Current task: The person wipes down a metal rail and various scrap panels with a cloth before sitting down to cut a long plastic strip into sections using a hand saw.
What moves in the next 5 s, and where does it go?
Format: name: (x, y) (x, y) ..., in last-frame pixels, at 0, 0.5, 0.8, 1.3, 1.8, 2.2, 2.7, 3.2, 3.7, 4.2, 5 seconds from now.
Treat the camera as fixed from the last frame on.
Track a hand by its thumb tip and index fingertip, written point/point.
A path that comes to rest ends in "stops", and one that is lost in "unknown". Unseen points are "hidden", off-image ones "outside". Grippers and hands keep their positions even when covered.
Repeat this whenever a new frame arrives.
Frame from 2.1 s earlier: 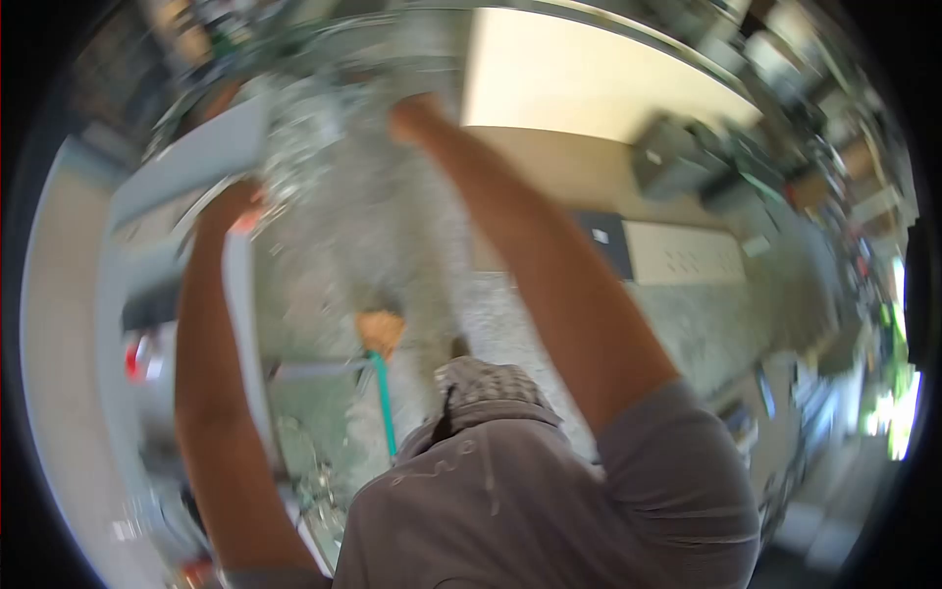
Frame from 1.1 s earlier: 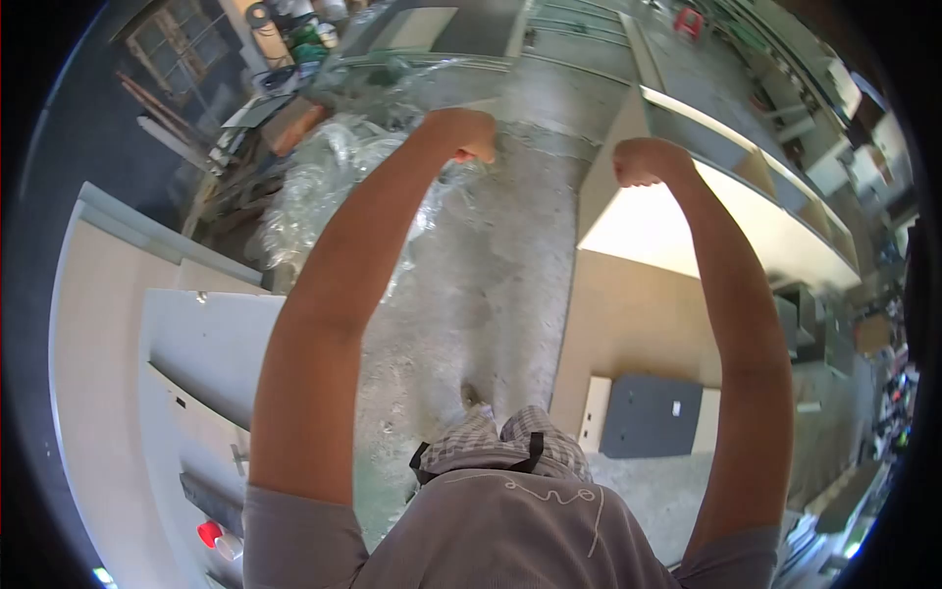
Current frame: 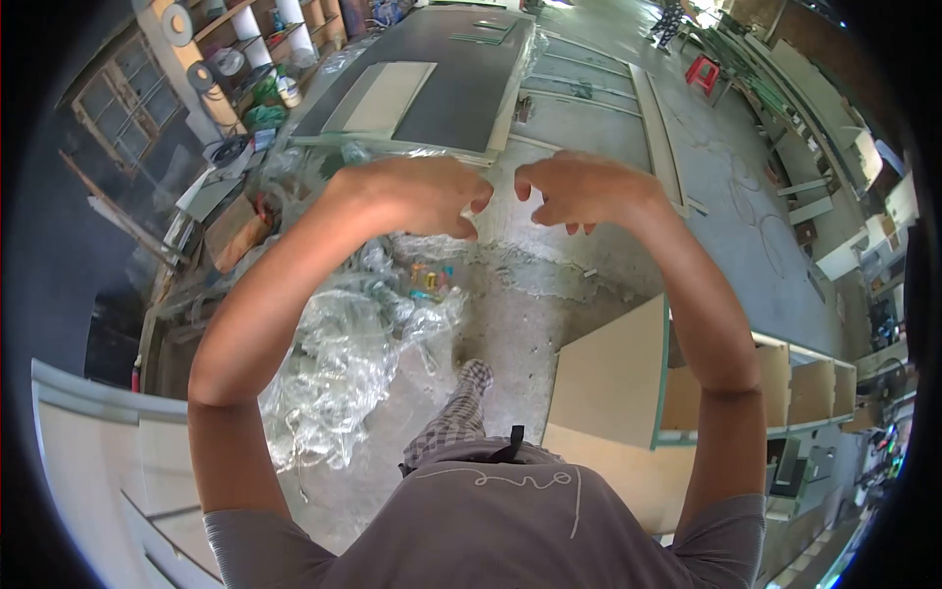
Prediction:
left hand: (469, 235)/(469, 205) (550, 60)/(552, 57) (613, 48)/(622, 45) (644, 31)/(655, 30) (654, 12)/(663, 13) (700, 28)/(710, 31) (773, 78)/(777, 79) (809, 163)/(808, 161) (838, 201)/(837, 200) (860, 238)/(859, 238) (881, 277)/(879, 279)
right hand: (545, 219)/(534, 200) (589, 88)/(580, 73) (649, 50)/(648, 41) (685, 40)/(686, 34) (684, 30)/(685, 27) (733, 49)/(737, 48) (790, 93)/(793, 94) (823, 186)/(824, 189) (846, 233)/(846, 236) (864, 254)/(864, 257) (883, 286)/(882, 290)

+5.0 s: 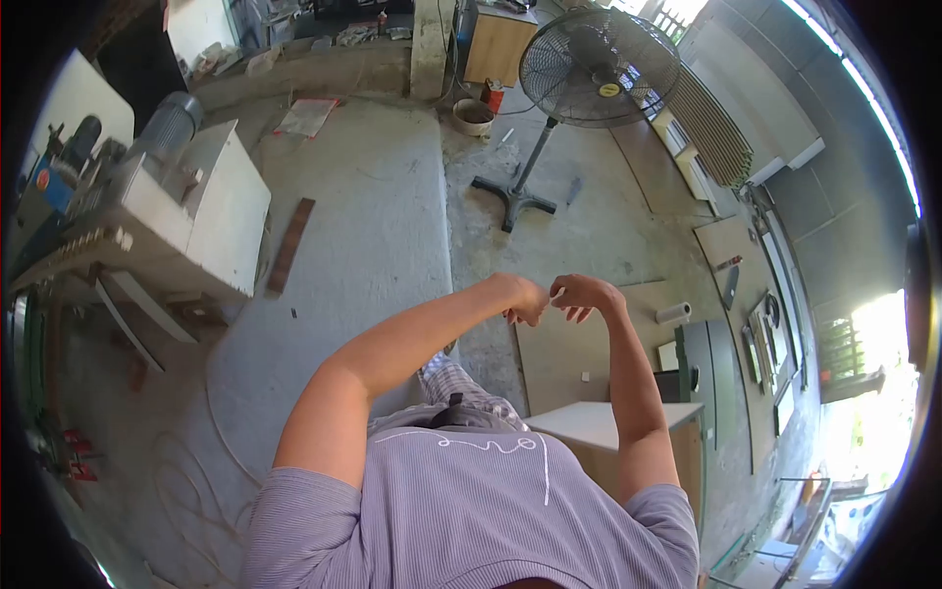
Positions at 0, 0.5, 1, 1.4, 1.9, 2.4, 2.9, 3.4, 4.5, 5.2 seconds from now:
left hand: (526, 320)/(523, 320) outside (587, 16)/(584, 14) (600, 30)/(595, 25) (596, 33)/(600, 32) (543, 39)/(543, 45) (616, 330)/(615, 330) unknown
right hand: (557, 305)/(556, 296) (551, 229)/(549, 231) (540, 224)/(539, 235) (516, 212)/(512, 224) (517, 218)/(514, 230) (500, 255)/(497, 264) (566, 434)/(568, 458) unknown

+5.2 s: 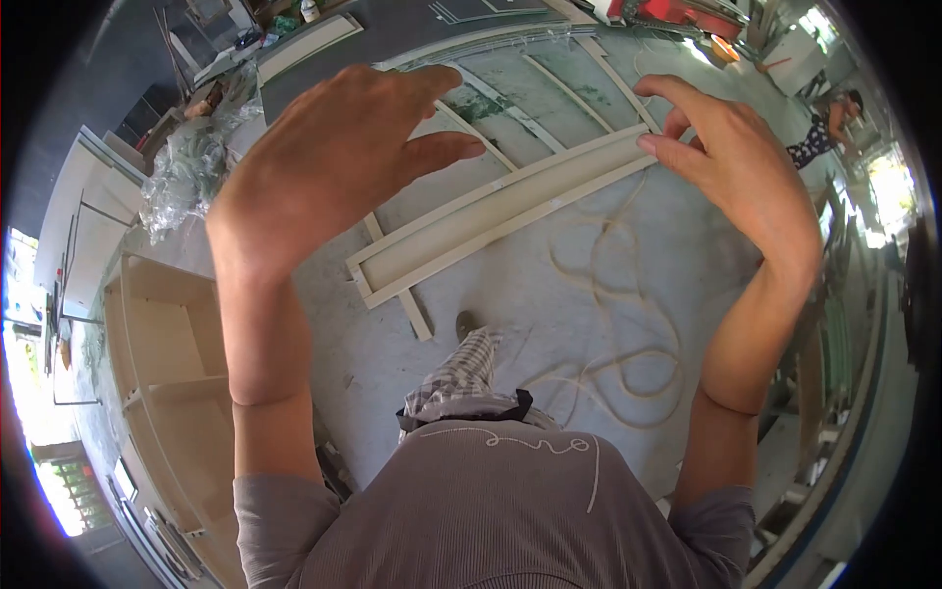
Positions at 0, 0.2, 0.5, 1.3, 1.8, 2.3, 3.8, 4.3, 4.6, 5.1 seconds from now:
left hand: (461, 147)/(443, 81) (507, 1)/outside outside outside outside outside outside outside outside outside
right hand: (660, 141)/(650, 91) (627, 9)/outside outside outside outside outside outside outside outside (756, 4)/(757, 4)

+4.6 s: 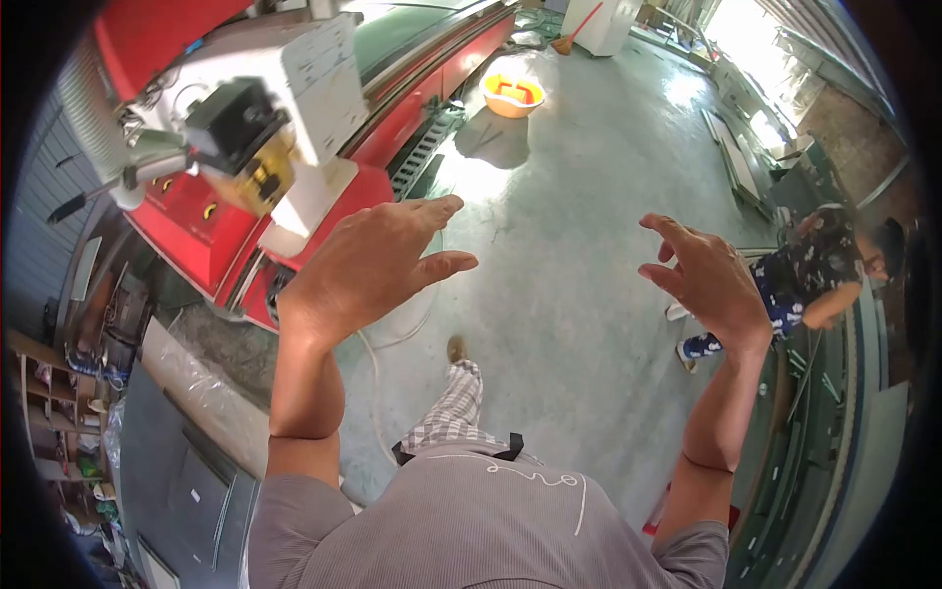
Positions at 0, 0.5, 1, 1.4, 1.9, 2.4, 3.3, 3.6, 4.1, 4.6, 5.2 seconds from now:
left hand: (465, 263)/(452, 202) (538, 18)/(525, 10) outside outside outside (653, 6)/(653, 4) (662, 41)/(659, 40) (667, 56)/(666, 58) (657, 63)/(655, 63) (694, 62)/(691, 62) (703, 56)/(700, 54)
right hand: (654, 269)/(656, 225) (633, 66)/(632, 56) (622, 26)/(620, 18) (629, 13)/(627, 8) (643, 7)/(643, 3) (665, 15)/(666, 13) (698, 40)/(700, 40) (712, 61)/(714, 63) (727, 64)/(729, 66) (725, 75)/(726, 77) (728, 87)/(729, 87)

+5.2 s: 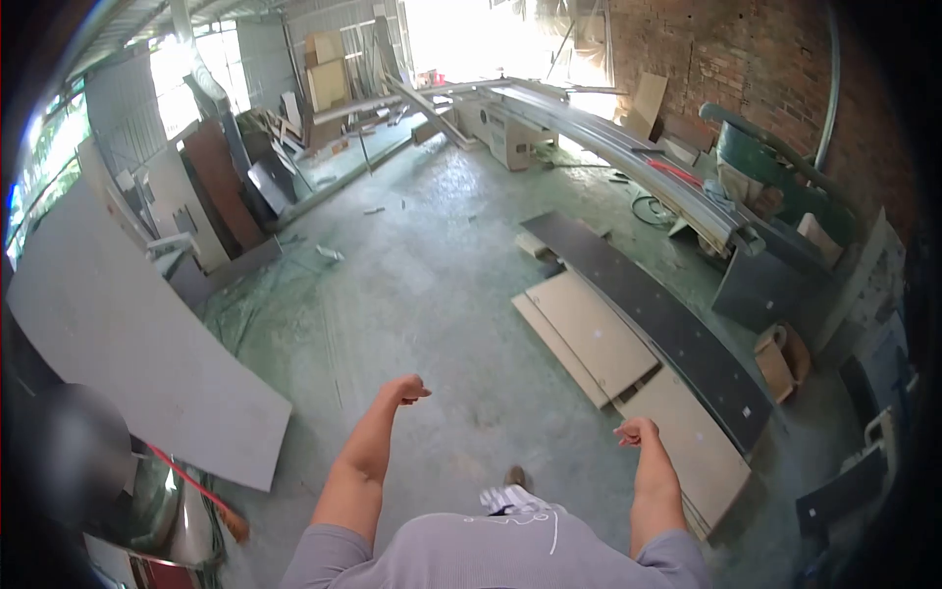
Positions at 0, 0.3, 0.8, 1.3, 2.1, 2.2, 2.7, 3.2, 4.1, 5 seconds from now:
small grey cloth: hidden hidden hidden hidden (395, 110) (395, 110) (395, 110) (396, 109) (359, 135) (352, 107)
left hand: (431, 393)/(415, 398) (455, 231)/(446, 238) (436, 171)/(426, 178) (421, 162)/(415, 166) (397, 165)/(393, 171) (393, 166)/(390, 170) (394, 104)/(390, 101) (395, 108)/(394, 108) (358, 129)/(357, 133) (317, 158)/(318, 161)
right hand: (615, 427)/(622, 437) (525, 242)/(528, 240) (447, 165)/(450, 166) (433, 155)/(435, 158) (444, 151)/(447, 154) (447, 153)/(451, 157) (444, 168)/(446, 171) (428, 132)/(428, 135) (357, 130)/(357, 135) (351, 107)/(351, 105)

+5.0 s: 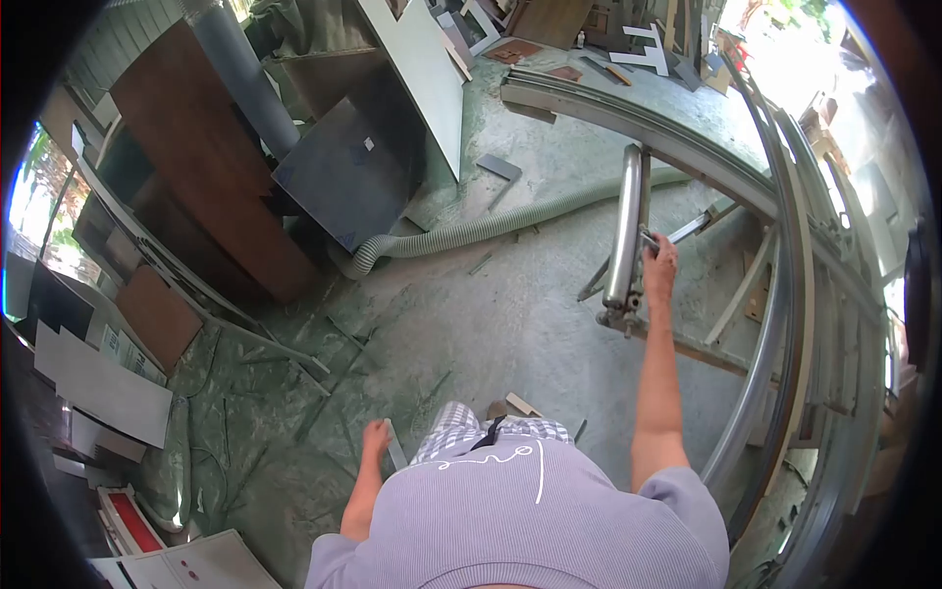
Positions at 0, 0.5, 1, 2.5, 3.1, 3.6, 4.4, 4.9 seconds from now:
small grey cloth: (649, 243) (620, 227) (617, 219) (609, 85) (609, 76) (645, 86) (669, 73) (677, 69)
left hand: (389, 423)/(389, 427) (380, 382)/(379, 388) (354, 228)/(354, 233) (485, 84)/(485, 89) (474, 72)/(472, 76) (541, 55)/(539, 59) (588, 46)/(585, 47) (641, 34)/(639, 37)
right hand: (647, 250)/(655, 234) (623, 232)/(626, 214) (619, 216)/(623, 208) (608, 80)/(613, 78) (605, 69)/(613, 70) (647, 81)/(651, 82) (657, 105)/(659, 109) (676, 64)/(677, 66)

